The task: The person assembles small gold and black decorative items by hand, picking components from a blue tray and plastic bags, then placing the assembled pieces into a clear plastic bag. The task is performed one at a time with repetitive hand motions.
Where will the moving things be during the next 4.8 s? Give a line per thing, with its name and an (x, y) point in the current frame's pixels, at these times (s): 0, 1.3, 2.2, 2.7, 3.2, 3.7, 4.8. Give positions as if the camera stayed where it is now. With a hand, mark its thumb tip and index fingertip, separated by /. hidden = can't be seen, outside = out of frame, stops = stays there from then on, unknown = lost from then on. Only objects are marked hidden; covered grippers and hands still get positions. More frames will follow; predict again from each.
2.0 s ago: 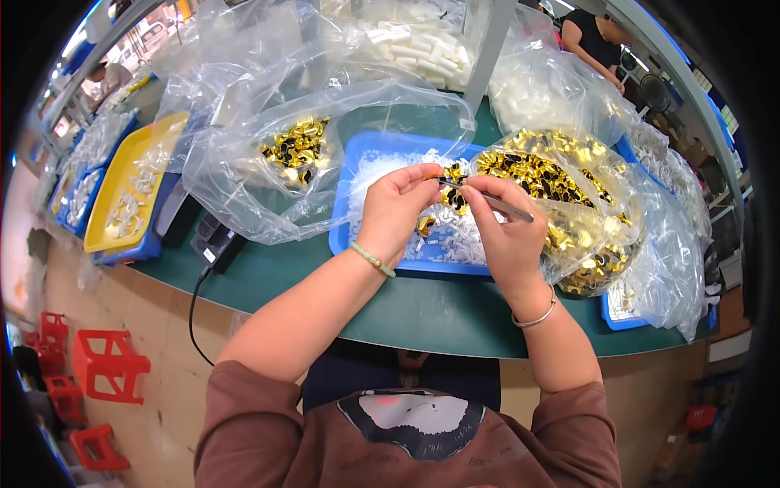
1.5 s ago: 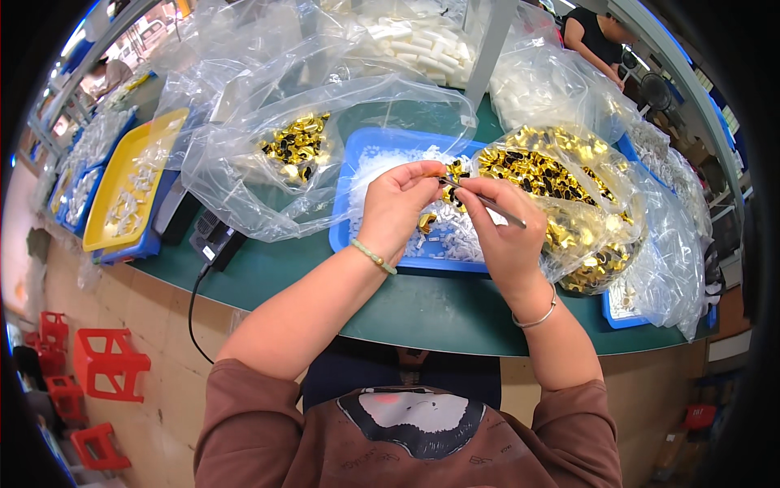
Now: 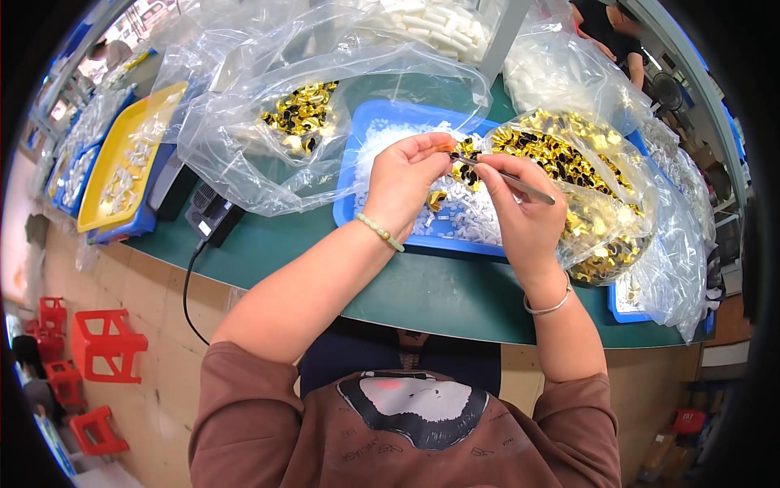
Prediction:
metal tweezers: (507, 178) (508, 175) (507, 184) (507, 179) (513, 177) (558, 181) (516, 160)
left hand: (449, 155)/(450, 142) (450, 156)/(451, 141) (442, 149)/(455, 144) (443, 146)/(456, 145) (444, 146)/(457, 146) (394, 114)/(410, 98) (432, 371)/(455, 366)
right hand: (484, 172)/(488, 163) (485, 168)/(488, 160) (481, 175)/(485, 162) (482, 170)/(485, 159) (488, 168)/(492, 159) (523, 158)/(527, 151) (492, 149)/(496, 145)

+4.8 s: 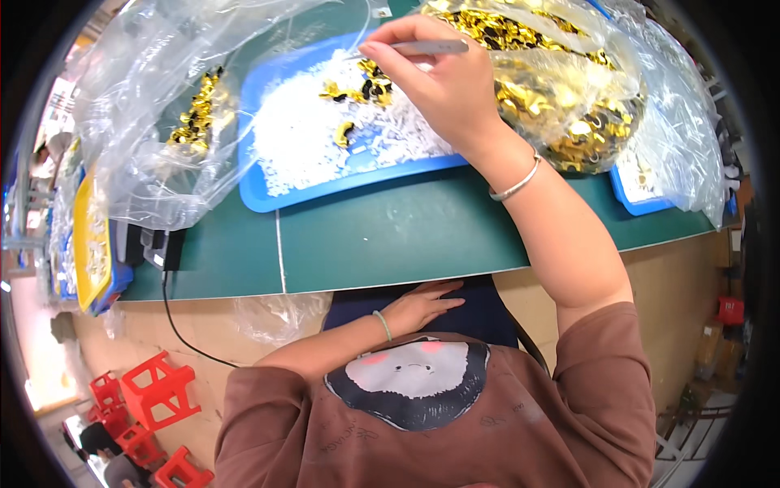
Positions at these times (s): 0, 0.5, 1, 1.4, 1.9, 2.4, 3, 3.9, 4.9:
metal tweezers: (408, 49) (413, 52) (463, 44) (382, 118) (361, 128) (370, 104) (383, 69) (394, 65) (386, 79)
gold and black curved piece: (342, 133) (342, 133) (333, 112) (325, 95) (305, 79) (311, 75) (324, 80) (344, 84) (337, 80)
left hand: (440, 312)/(462, 301) (238, 199)/(248, 149) (355, 143)/(352, 124) (333, 109)/(333, 87) (299, 83)/(314, 68) (314, 78)/(336, 70) (316, 81)/(340, 64) (335, 83)/(359, 70) (333, 85)/(354, 69)
right hand: (368, 51)/(376, 44) (376, 51)/(376, 43) (406, 33)/(392, 18) (384, 125)/(375, 113) (368, 136)/(359, 123) (368, 127)/(372, 120) (367, 86)/(359, 74) stops

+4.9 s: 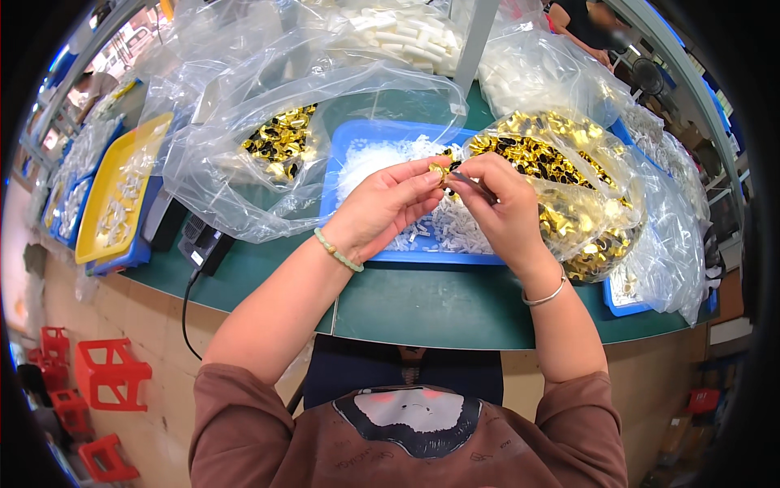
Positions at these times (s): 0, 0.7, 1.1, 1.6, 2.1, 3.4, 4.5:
metal tweezers: (473, 185) (468, 187) (473, 188) (474, 197) (475, 184) (441, 200) (467, 184)
gold and black curved piece: (440, 173) (440, 179) (444, 184) (445, 196) (446, 189) (422, 162) (436, 182)
left hand: (433, 174)/(446, 165) (433, 177)/(443, 170) (439, 185)/(448, 182) (446, 202)/(452, 198) (436, 187)/(450, 183) (415, 160)/(421, 147) (434, 190)/(444, 172)
right hand: (459, 185)/(458, 174) (457, 192)/(457, 180) (461, 196)/(460, 188) (460, 208)/(462, 198) (454, 198)/(453, 186) (448, 210)/(448, 195) (454, 188)/(459, 184)

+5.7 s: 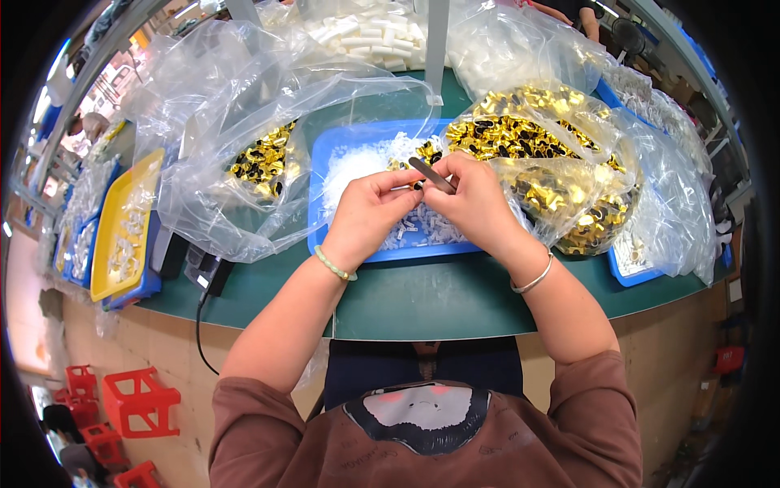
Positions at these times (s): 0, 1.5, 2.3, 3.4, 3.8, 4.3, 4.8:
metal tweezers: (434, 178) (434, 180) (489, 171) (451, 186) (464, 180) (456, 181) (454, 181)
gold and black curved piece: (417, 185) (415, 185) (412, 178) (406, 175) (398, 173) (405, 174) (407, 174)
left hand: (418, 196)/(423, 176) (415, 194)/(419, 175) (406, 178)/(413, 169) (396, 177)/(405, 167) (390, 166)/(406, 164) stops
right hand: (429, 188)/(435, 183) (426, 188)/(436, 182) (482, 138)/(456, 155) (422, 188)/(425, 179) (430, 181)/(433, 169) stops

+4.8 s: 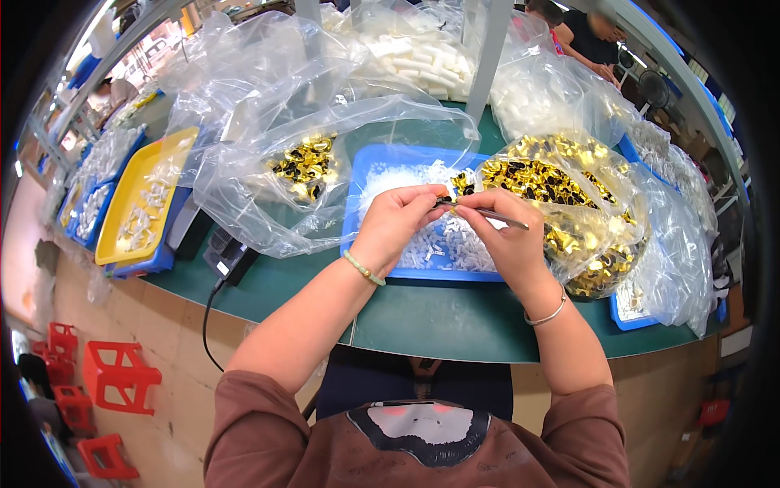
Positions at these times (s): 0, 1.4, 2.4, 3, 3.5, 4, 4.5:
metal tweezers: (487, 213) (520, 196) (478, 228) (479, 233) (496, 195) (482, 202) (474, 212)
gold and black curved piece: (442, 200) (457, 239) hidden hidden hidden hidden hidden
gold and black curved piece: hidden hidden hidden (456, 194) (427, 169) (432, 179) (429, 178)
left hand: (433, 192)/(444, 192) (447, 214)/(450, 193) (319, 137)/(325, 122) (448, 189)/(461, 183) (425, 172)/(430, 160) (432, 182)/(434, 168) (427, 179)/(431, 168)
right hand: (464, 210)/(468, 202) (488, 184)/(493, 180) (470, 216)/(471, 213) (458, 215)/(459, 202) (477, 192)/(471, 188) (465, 211)/(464, 201) (463, 221)/(461, 213)

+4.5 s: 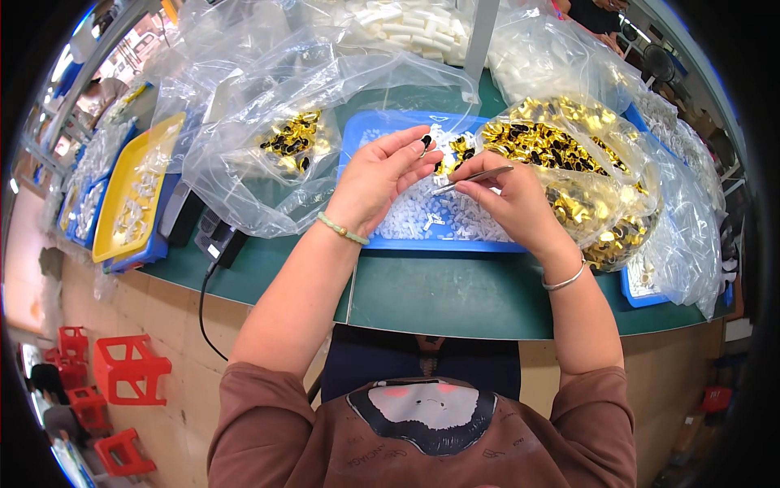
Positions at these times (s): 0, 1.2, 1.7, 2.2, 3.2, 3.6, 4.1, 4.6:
metal tweezers: (475, 178) (477, 179) (479, 178) (497, 156) (501, 154) (492, 159) stops
gold and black curved piece: (425, 143) (428, 150) (427, 151) (428, 152) (435, 157) (438, 159) (440, 167) (446, 179)
left hand: (422, 143)/(427, 133) (422, 143)/(430, 136) (422, 144)/(431, 137) (420, 146)/(433, 138) (426, 156)/(437, 145) (427, 157)/(438, 146) (436, 157)/(447, 156) (439, 172)/(453, 168)
right hand: (463, 188)/(461, 179) (460, 193)/(458, 185) (463, 189)/(460, 180) (482, 158)/(479, 152) (485, 153)/(485, 147) (478, 157)/(477, 152) (482, 156)/(482, 151) (480, 161)/(484, 148)

